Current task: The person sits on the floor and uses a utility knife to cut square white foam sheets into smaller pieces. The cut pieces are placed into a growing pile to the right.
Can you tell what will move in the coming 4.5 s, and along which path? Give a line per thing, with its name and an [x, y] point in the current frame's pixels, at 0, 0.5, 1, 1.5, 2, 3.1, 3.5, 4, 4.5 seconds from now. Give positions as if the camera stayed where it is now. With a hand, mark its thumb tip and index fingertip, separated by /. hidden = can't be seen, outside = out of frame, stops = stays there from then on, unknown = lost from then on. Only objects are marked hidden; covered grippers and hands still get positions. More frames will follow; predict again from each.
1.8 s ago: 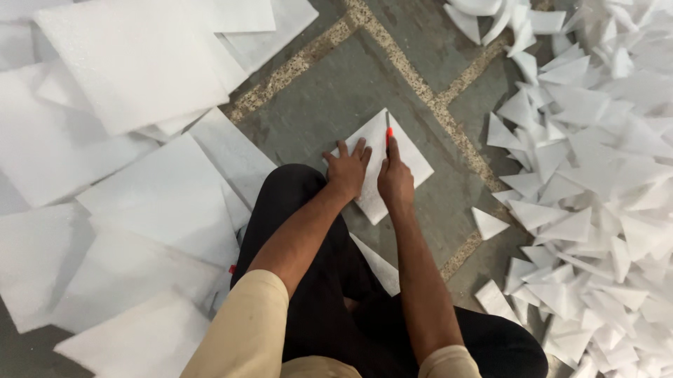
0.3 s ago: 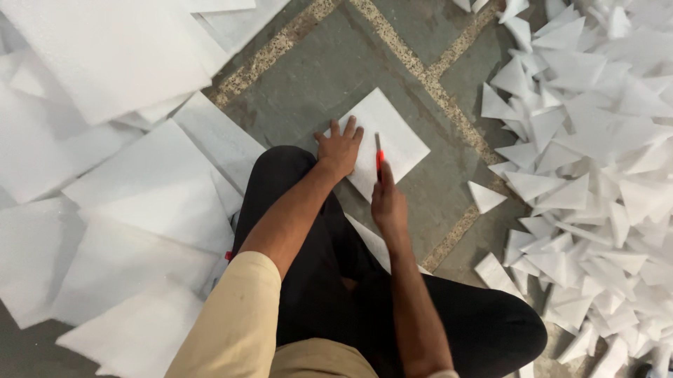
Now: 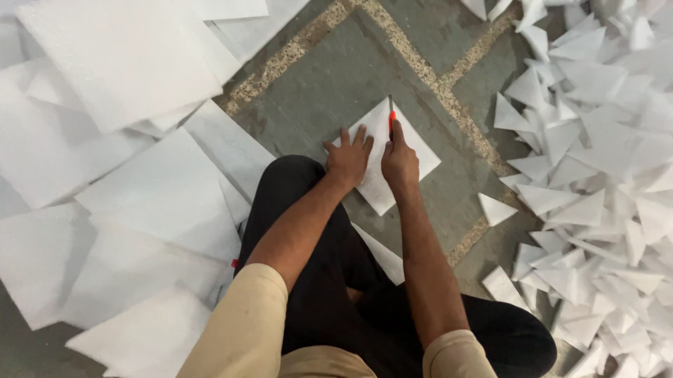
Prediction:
orange utility knife: [392, 120] [388, 167] [386, 213] [393, 137] [381, 231] [396, 129] [388, 193] [428, 207] [432, 209]
square white foam sheet: [385, 155] [385, 155] [389, 156] [388, 153] [388, 153] [388, 153] [388, 153] [398, 195] [390, 204]
left hand: [359, 168]/[370, 137] [359, 168]/[371, 134] [368, 185]/[366, 146] [368, 184]/[373, 138] [368, 185]/[373, 142] [366, 172]/[380, 134] [370, 171]/[382, 134] [364, 201]/[384, 182] [378, 190]/[371, 162]
right hand: [389, 143]/[396, 120] [388, 186]/[391, 166] [385, 244]/[395, 221] [389, 161]/[397, 139] [378, 261]/[387, 235] [391, 153]/[400, 131] [386, 221]/[392, 195] [420, 226]/[424, 221] [410, 217]/[409, 217]

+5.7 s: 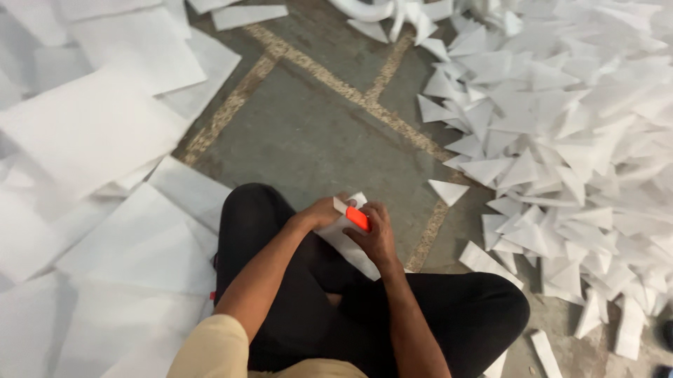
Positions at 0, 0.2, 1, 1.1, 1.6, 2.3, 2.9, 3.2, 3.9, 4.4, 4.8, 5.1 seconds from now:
orange utility knife: [356, 217] [369, 207] [370, 221] [375, 221] [494, 252] [420, 214] [420, 209] [450, 215] [442, 216] [462, 218] [408, 198] [355, 192]
square white foam sheet: [347, 218] [353, 225] [354, 260] [355, 261] hidden hidden hidden hidden hidden hidden hidden hidden
square white foam sheet: [93, 131] [93, 131] [93, 131] [93, 131] [93, 131] [84, 164] [267, 170] [388, 232] [379, 230] [370, 205] [328, 160] [328, 161]
left hand: [352, 209]/[349, 192] [351, 236]/[357, 210] [373, 257]/[375, 230] [373, 254]/[374, 234] [522, 172]/[532, 114] [149, 198]/[114, 155] [274, 194]/[293, 182] [364, 252]/[369, 257] [361, 182]/[364, 178] [337, 166]/[336, 162] [319, 163]/[294, 138] [315, 188]/[313, 151]
right hand: [345, 231]/[360, 212] [353, 232]/[366, 205] [369, 232]/[380, 218] [375, 232]/[388, 216] [474, 242]/[475, 237] [401, 220]/[402, 216] [401, 220]/[403, 212] [431, 216]/[428, 216] [433, 221]/[417, 214] [439, 215]/[441, 214] [393, 218]/[400, 203] [355, 215]/[363, 192]

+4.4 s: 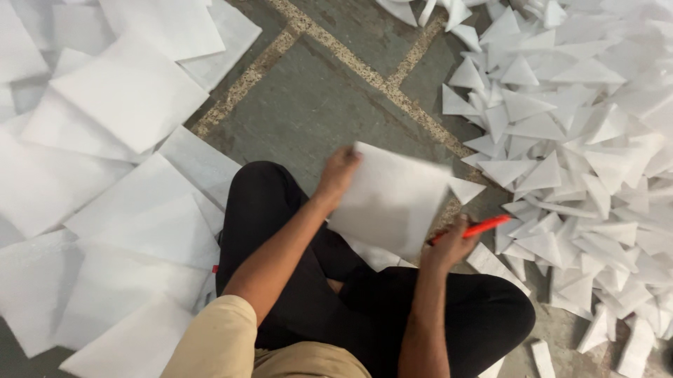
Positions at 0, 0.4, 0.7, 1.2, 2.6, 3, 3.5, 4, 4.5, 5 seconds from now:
orange utility knife: [484, 226] [429, 197] [374, 183] [353, 113] [361, 209] [350, 133] [345, 112] [356, 230] [358, 167] [351, 129]
square white foam sheet: [389, 200] [351, 147] [350, 148] [354, 150] [347, 141] [348, 146] stops
left hand: [360, 155]/[359, 150] [342, 149]/[319, 120] [333, 173]/[337, 135] [339, 157]/[340, 135] [338, 160]/[335, 159] [329, 157]/[332, 128] [330, 161]/[332, 130] [336, 175]/[333, 133] [342, 180]/[335, 135] [341, 179]/[335, 137]
right hand: [460, 219]/[462, 218] [410, 216]/[419, 201] [372, 207]/[384, 184] [354, 136]/[357, 112] [365, 235]/[369, 210] [352, 157]/[355, 132] [349, 133]/[350, 115] [360, 253]/[362, 228] [361, 191]/[366, 166] [352, 150]/[354, 129]

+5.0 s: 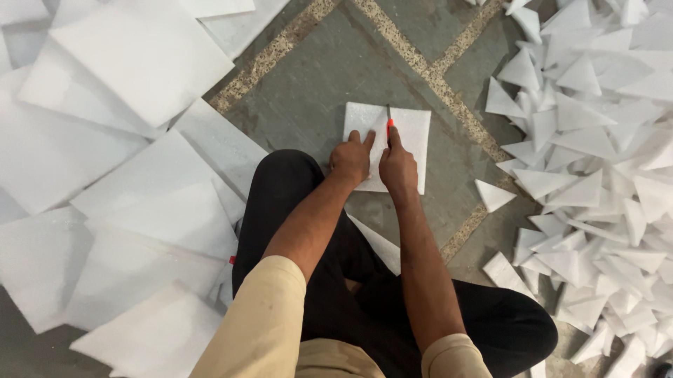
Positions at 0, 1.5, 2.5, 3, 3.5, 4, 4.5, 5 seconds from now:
orange utility knife: [390, 127] [393, 126] [441, 201] [416, 199] [423, 195] [418, 196] [453, 203] [426, 200]
square white foam sheet: [386, 148] [386, 148] [397, 190] [399, 194] [394, 194] [401, 204] [402, 200] [406, 191]
left hand: [368, 178]/[369, 130] [364, 156]/[375, 129] [377, 172]/[359, 141] [398, 183]/[404, 184] [397, 175]/[387, 171] [406, 211]/[403, 167] [395, 183]/[390, 162] [402, 178]/[406, 174]
right hand: [387, 151]/[393, 127] [388, 152]/[395, 127] [423, 211]/[422, 208] [403, 205]/[397, 206] [407, 206]/[403, 195] [416, 203]/[412, 190] [425, 203]/[428, 205] [408, 203]/[408, 198]

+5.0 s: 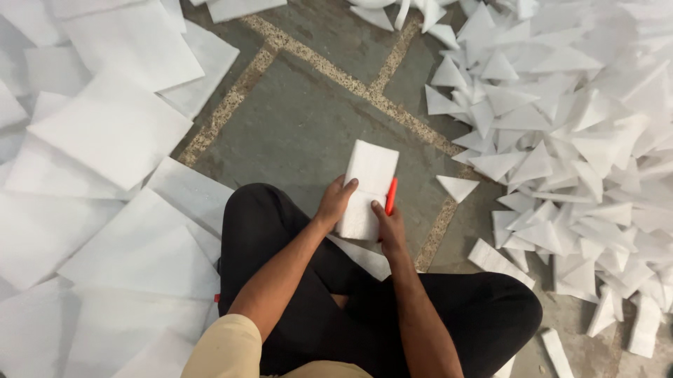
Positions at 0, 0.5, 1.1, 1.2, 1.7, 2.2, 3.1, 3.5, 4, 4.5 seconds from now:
orange utility knife: [391, 194] [370, 216] [375, 216] [377, 215] [397, 214] [531, 261] [467, 239] [436, 227] [424, 212] [399, 201]
square white foam sheet: [367, 190] [350, 205] [359, 223] [360, 221] [372, 229] [421, 238] hidden hidden hidden hidden
square white foam sheet: [139, 252] [139, 252] [139, 252] [139, 252] [139, 252] [139, 252] [155, 282] [158, 276] [314, 128] [330, 165]
left hand: [357, 178]/[363, 175] [348, 196]/[341, 173] [359, 236]/[361, 206] [361, 233]/[359, 205] [366, 238]/[364, 205] [443, 236]/[468, 212] [169, 255]/[126, 223] [176, 236]/[160, 218] [270, 115]/[249, 90] [336, 197]/[338, 165]
right hand: [375, 202]/[376, 197] [356, 225]/[367, 212] [361, 235]/[370, 216] [361, 231]/[371, 216] [385, 223]/[396, 212] [509, 248]/[506, 246] [444, 240]/[440, 240] [415, 233]/[413, 232] [411, 239]/[415, 219] [396, 224]/[406, 200]

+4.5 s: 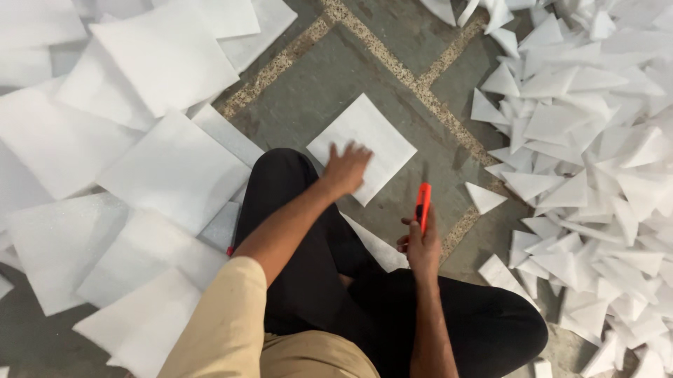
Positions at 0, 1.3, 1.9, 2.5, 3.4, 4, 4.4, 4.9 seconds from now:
orange utility knife: [424, 201] [370, 133] [375, 199] [376, 105] [375, 193] [376, 125] [377, 209] [377, 184]
square white foam sheet: [363, 149] [364, 144] [371, 138] [371, 144] [374, 141] [374, 144] [374, 144] [375, 138]
left hand: [360, 183]/[370, 151] [349, 168]/[358, 123] [355, 155]/[354, 147] [355, 153]/[361, 122] [361, 169]/[356, 135] [356, 170]/[358, 126] [359, 171]/[360, 129] [358, 164]/[362, 132]
right hand: [415, 222]/[431, 202] [372, 151]/[371, 126] [376, 230]/[382, 203] [374, 126]/[379, 103] [376, 221]/[384, 197] [374, 146]/[380, 125] [376, 233]/[381, 210] [374, 209]/[385, 186]

